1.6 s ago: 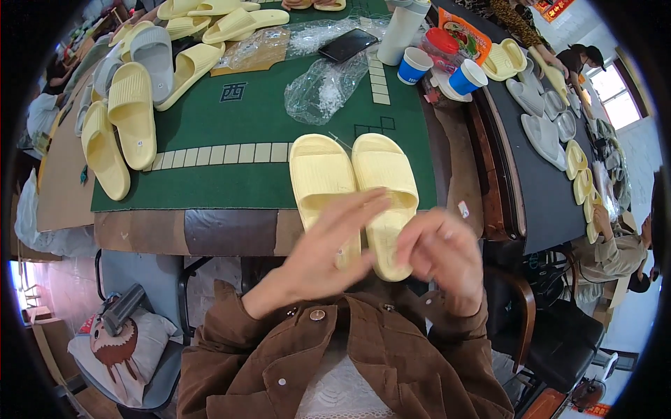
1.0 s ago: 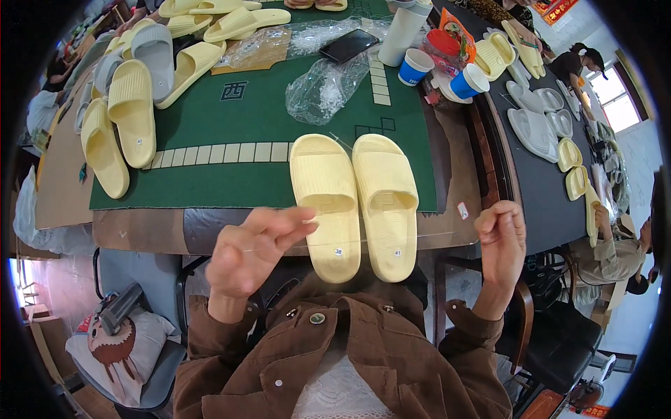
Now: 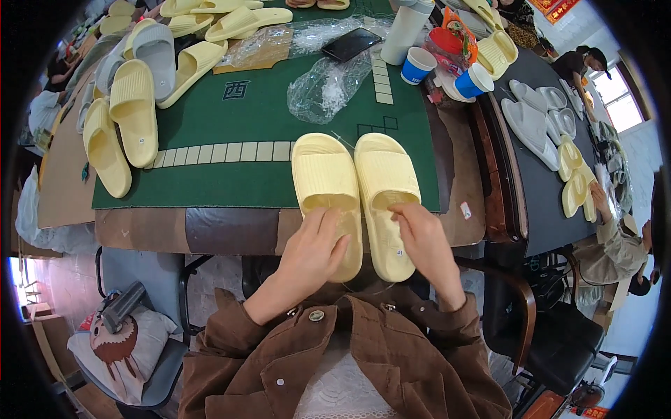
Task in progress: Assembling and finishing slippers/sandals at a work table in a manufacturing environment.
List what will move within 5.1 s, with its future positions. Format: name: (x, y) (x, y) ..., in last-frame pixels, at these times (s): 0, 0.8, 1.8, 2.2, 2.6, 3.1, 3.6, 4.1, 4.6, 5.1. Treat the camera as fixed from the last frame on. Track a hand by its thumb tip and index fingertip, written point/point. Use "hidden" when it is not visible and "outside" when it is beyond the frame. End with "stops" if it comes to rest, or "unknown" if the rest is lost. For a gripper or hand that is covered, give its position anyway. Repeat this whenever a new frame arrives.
yellow slipper (left foot): (327, 203) (324, 200) (312, 214) (311, 214) (311, 213) (314, 199) (314, 179) (312, 176) stops
yellow slipper (right foot): (389, 202) (386, 200) (374, 211) (371, 191) stops
thin clear plastic tie: (372, 292) (346, 132) (336, 141) (336, 138) (335, 137) (336, 128) hidden hidden hidden hidden
left hand: (347, 243)/(340, 216) (372, 218)/(336, 209) (361, 226)/(330, 222) (363, 225)/(329, 231) (362, 224)/(329, 234) (359, 207)/(327, 211) (356, 190)/(329, 181) (333, 191)/(320, 171) (331, 175)/(322, 171) (334, 182)/(325, 171)
right hand: (402, 218)/(395, 204) (365, 176)/(362, 143) (363, 214)/(360, 205) (394, 218)/(380, 213) (359, 125)/(349, 118) (335, 115)/(332, 112) (326, 124)/(325, 121) (326, 117)/(320, 107) (323, 112)/(329, 117) (305, 120)/(307, 118)

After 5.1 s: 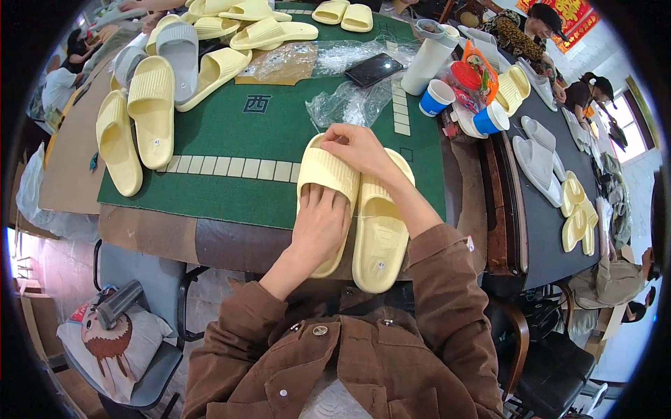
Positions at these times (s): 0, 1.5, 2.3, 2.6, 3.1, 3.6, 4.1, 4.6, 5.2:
yellow slipper (left foot): (326, 199) (327, 202) (322, 205) (314, 206) (271, 205) (266, 204) (195, 200) (82, 100) (92, 96)
yellow slipper (right foot): (382, 219) (383, 217) (373, 222) (366, 222) (322, 214) (327, 212) (265, 194) (129, 72) (119, 68)
gray slipper (left foot): (538, 169) (521, 198) (406, 210) (403, 214) (348, 232) (389, 224) (382, 233) stops
gray slipper (right foot): (541, 138) (548, 158) (470, 198) (444, 199) (400, 220) (430, 208) stops
left hand: (347, 209)/(339, 197) (363, 297)/(377, 245) (361, 281)/(367, 240) (344, 271)/(356, 239) (314, 293)/(313, 241) (317, 250)/(309, 217) (266, 215)/(242, 181) (126, 91)/(116, 70) (139, 129)/(121, 106)
right hand: (325, 144)/(326, 141) (531, 209)/(529, 222) (489, 224)/(493, 215) (457, 223)/(458, 218) (376, 240)/(383, 221) (412, 221)/(417, 203) (406, 219)/(412, 215) stops

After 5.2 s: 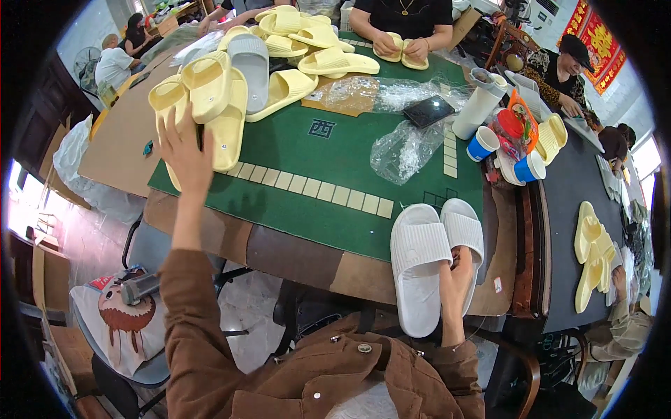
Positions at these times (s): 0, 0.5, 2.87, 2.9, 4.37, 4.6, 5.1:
gray slipper (left foot): (420, 264) (421, 266) (391, 240) (391, 240) (391, 240) (389, 240) (383, 243)
gray slipper (right foot): (463, 245) (465, 248) (441, 244) (441, 244) (441, 244) (439, 245) (434, 244)
yellow slipper with size sticker: (228, 123) (229, 114) (220, 80) stops
yellow ribbed slipper: (174, 162) (182, 151) (192, 110) stops
thin clear plastic tie: hidden hidden (405, 296) (398, 289) (401, 317) (409, 272) (419, 179)
left hand: (207, 129)/(193, 103) (235, 158)/(237, 125) (393, 310)/(401, 304) (392, 303)/(403, 299) (383, 274)/(382, 255) (406, 272)/(388, 230) (420, 252)/(406, 201)
right hand: (442, 255)/(450, 255) (442, 258)/(450, 259) (419, 293)/(416, 288) (415, 298)/(411, 293) (443, 273)/(441, 263) (427, 250)/(438, 234) (421, 237)/(422, 234)

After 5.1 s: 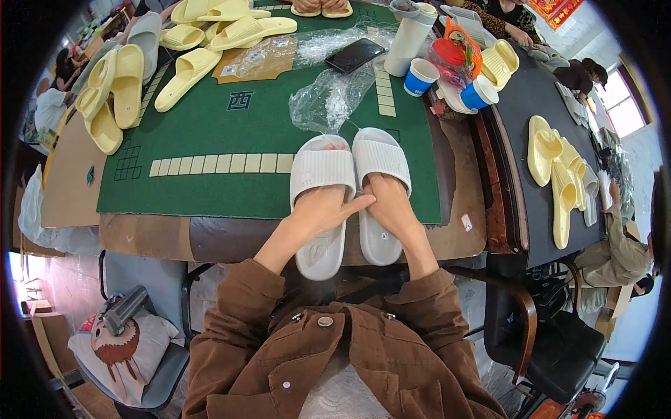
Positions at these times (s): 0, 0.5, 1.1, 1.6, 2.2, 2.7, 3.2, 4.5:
gray slipper (left foot): (322, 202) (316, 232) (316, 232) (316, 233) (317, 232) (316, 234) (317, 233) (314, 227)
gray slipper (right foot): (382, 192) (374, 225) (371, 231) stops
thin clear plastic tie: (351, 126) (345, 155) (349, 164) (347, 165) (345, 158) stops
left hand: (368, 203)/(342, 151) (357, 255)/(339, 207) (354, 228)/(337, 182) (355, 229)/(339, 183) (355, 229)/(340, 184) (356, 229)/(338, 183) (356, 229)/(338, 183) (343, 252)/(339, 243)
right hand: (368, 186)/(369, 183) (358, 229)/(359, 223) (381, 226)/(377, 211) (360, 163)/(363, 159) (357, 154)/(355, 150) (348, 163)/(350, 155) (350, 168)/(345, 159) (353, 150)/(353, 148)

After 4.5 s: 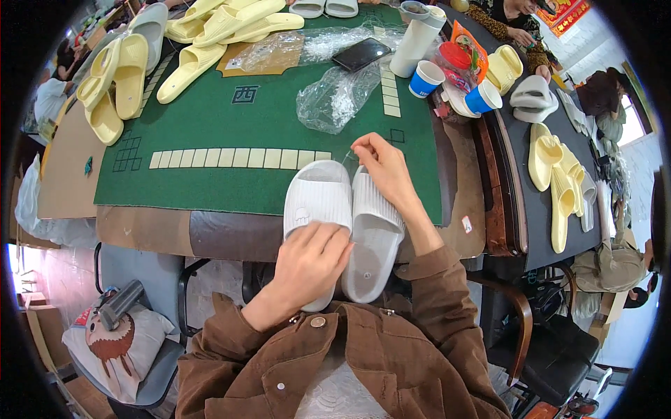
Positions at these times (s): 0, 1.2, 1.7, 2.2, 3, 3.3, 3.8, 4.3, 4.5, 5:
gray slipper (left foot): (317, 224) (318, 230) (314, 226) (319, 226) (319, 224) (282, 217) (261, 213) (187, 154) (151, 110) (146, 112)
gray slipper (right foot): (374, 230) (374, 230) (377, 227) (380, 228) (381, 229) (344, 216) (324, 210) (237, 143) (197, 98) (181, 84)
gray slipper (left foot): (535, 108) (535, 108) (535, 108) (530, 115) (447, 133) (431, 166) (436, 164) (436, 164) (436, 164) (423, 165)
gray slipper (right foot): (532, 92) (532, 92) (532, 92) (538, 105) (474, 210) (447, 211) (455, 210) (454, 210) (453, 211) (444, 212)
thin clear plastic tie: (348, 156) (361, 154) hidden hidden (361, 164) (361, 164) hidden hidden hidden hidden
left hand: (345, 250)/(342, 241) (349, 182)/(356, 175) (375, 220)/(365, 175) (362, 216)/(367, 176) (354, 214)/(376, 192) (319, 201)/(343, 177) (318, 260)/(308, 216) (221, 161)/(217, 132) (184, 112)/(181, 87) (197, 126)/(196, 109)
right hand: (357, 148)/(357, 147) (378, 139)/(377, 139) (546, 127)/(533, 120) (527, 127)/(536, 115) (477, 260)/(489, 253) (467, 257)/(461, 243) (493, 245)/(489, 244) (475, 250)/(479, 244) (473, 253)/(477, 246) (470, 251)/(465, 239)

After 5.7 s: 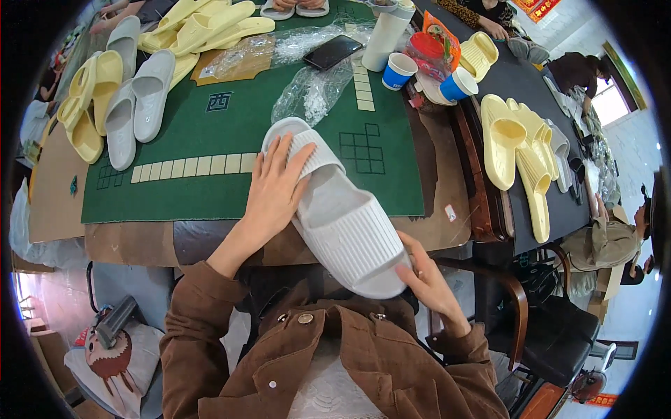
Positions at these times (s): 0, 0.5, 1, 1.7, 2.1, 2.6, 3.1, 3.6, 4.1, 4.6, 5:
gray slipper (left foot): (312, 176) (285, 211) (310, 207) stops
gray slipper (right foot): (351, 236) (394, 247) (371, 207) stops
thin clear plastic tie: hidden hidden hidden (318, 219) (335, 238) (353, 221) (356, 296) hidden hidden hidden hidden
left hand: (307, 181)/(312, 148) (264, 193)/(291, 160) (292, 195)/(309, 158) (321, 229)/(339, 210) (320, 233)/(332, 219) (276, 245)/(277, 240) (333, 271)/(342, 256) (351, 227)/(324, 196) (349, 215)/(337, 208) (348, 206)/(330, 203) (350, 202)/(332, 203)
right hand: (402, 267)/(398, 234) (451, 210)/(445, 200) (352, 139)/(346, 131) (356, 219)/(330, 223) (348, 265)/(330, 257) (446, 238)/(432, 206) (390, 237)/(380, 231) (350, 209)/(359, 206) (330, 195)/(342, 207) (352, 228)/(354, 210) (357, 136)/(363, 141)

